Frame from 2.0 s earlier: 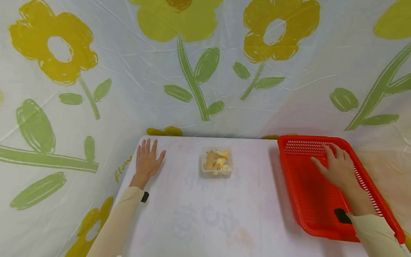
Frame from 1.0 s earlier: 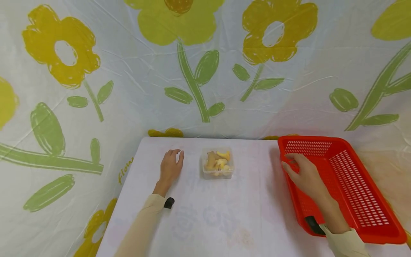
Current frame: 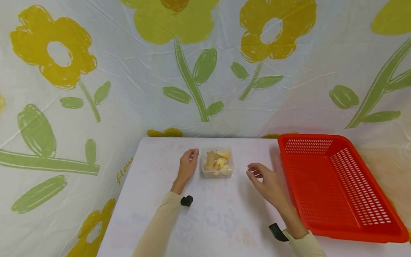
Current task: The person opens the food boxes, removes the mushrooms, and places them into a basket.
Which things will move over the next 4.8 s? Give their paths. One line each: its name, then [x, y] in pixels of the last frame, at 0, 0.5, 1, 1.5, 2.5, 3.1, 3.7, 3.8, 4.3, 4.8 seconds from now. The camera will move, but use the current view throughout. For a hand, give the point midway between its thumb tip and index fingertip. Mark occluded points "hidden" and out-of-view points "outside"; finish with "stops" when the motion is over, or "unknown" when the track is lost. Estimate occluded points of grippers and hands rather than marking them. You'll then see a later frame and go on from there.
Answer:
clear plastic hinged food box: [216, 163] [218, 163] [220, 165] [224, 168] stops
small yellow mushroom: [223, 154] [224, 154] [226, 156] [230, 161] stops
large tan mushroom: [211, 160] [211, 160] [214, 163] [217, 167] stops
left hand: [205, 150] [211, 151] [214, 154] [218, 159] [223, 171] stops
right hand: [254, 170] [243, 175] [233, 180] [234, 182] [234, 180] [232, 179] stops

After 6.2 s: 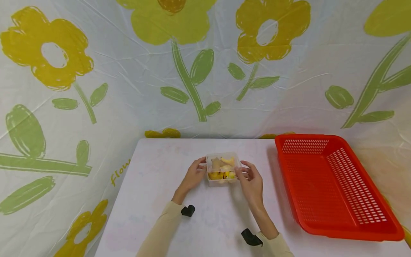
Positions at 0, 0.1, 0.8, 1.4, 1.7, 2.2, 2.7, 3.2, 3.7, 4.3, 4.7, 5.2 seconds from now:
small yellow mushroom: [229, 161] [229, 161] [229, 161] [229, 161] [229, 161] [229, 161] [229, 161] [229, 161] [224, 162] [227, 160] [233, 160] [251, 158]
right hand: [245, 165] [245, 164] [244, 150] [243, 137] [242, 137] [241, 144] [238, 149] [230, 160] [229, 162] [230, 159] [237, 154] [257, 150]

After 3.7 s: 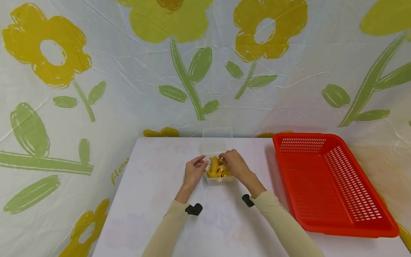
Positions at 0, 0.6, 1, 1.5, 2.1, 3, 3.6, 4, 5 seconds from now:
small yellow mushroom: [222, 160] [225, 158] [231, 158] [249, 156] [279, 155] [292, 169] [292, 176] stops
right hand: [228, 161] [228, 158] [235, 152] [255, 148] [286, 147] [297, 163] [295, 169] [296, 168] [285, 148]

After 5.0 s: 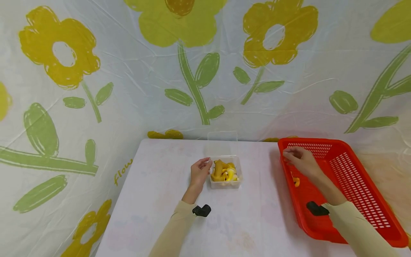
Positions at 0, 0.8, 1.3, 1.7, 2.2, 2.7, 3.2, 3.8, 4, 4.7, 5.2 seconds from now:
large tan mushroom: [218, 171] [218, 171] [218, 171] [218, 171] [218, 170] [219, 169] [230, 164] [253, 162] [261, 160] [297, 157] [311, 169]
right hand: [291, 153] [259, 155] [241, 163] [229, 165] [225, 165] [226, 163] [238, 155] [262, 152] [271, 151] [309, 150] [317, 162]

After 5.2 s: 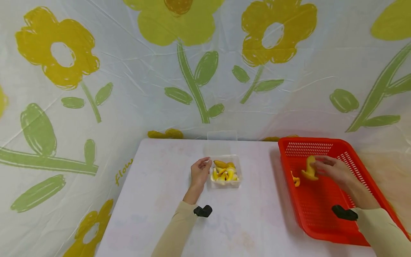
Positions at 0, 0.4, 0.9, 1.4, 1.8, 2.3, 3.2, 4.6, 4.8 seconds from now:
large tan mushroom: [310, 168] [311, 180] [308, 182] stops
right hand: [317, 161] [319, 172] [316, 175] [314, 160] [299, 153] [280, 150] [244, 159] [231, 174] [234, 174]

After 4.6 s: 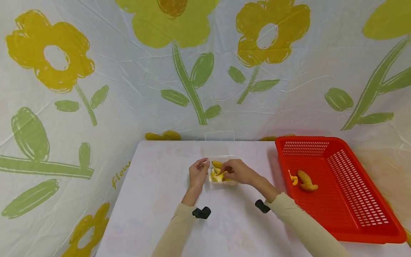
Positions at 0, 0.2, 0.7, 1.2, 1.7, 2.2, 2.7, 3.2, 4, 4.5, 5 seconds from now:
small yellow mushroom: [220, 177] [222, 176] [229, 170] [249, 161] [275, 154] [294, 150] [293, 160] [290, 166] stops
right hand: [229, 175] [232, 175] [241, 168] [263, 160] [291, 153] [307, 153] [308, 161] [302, 167] [300, 161] [287, 154] [263, 154]

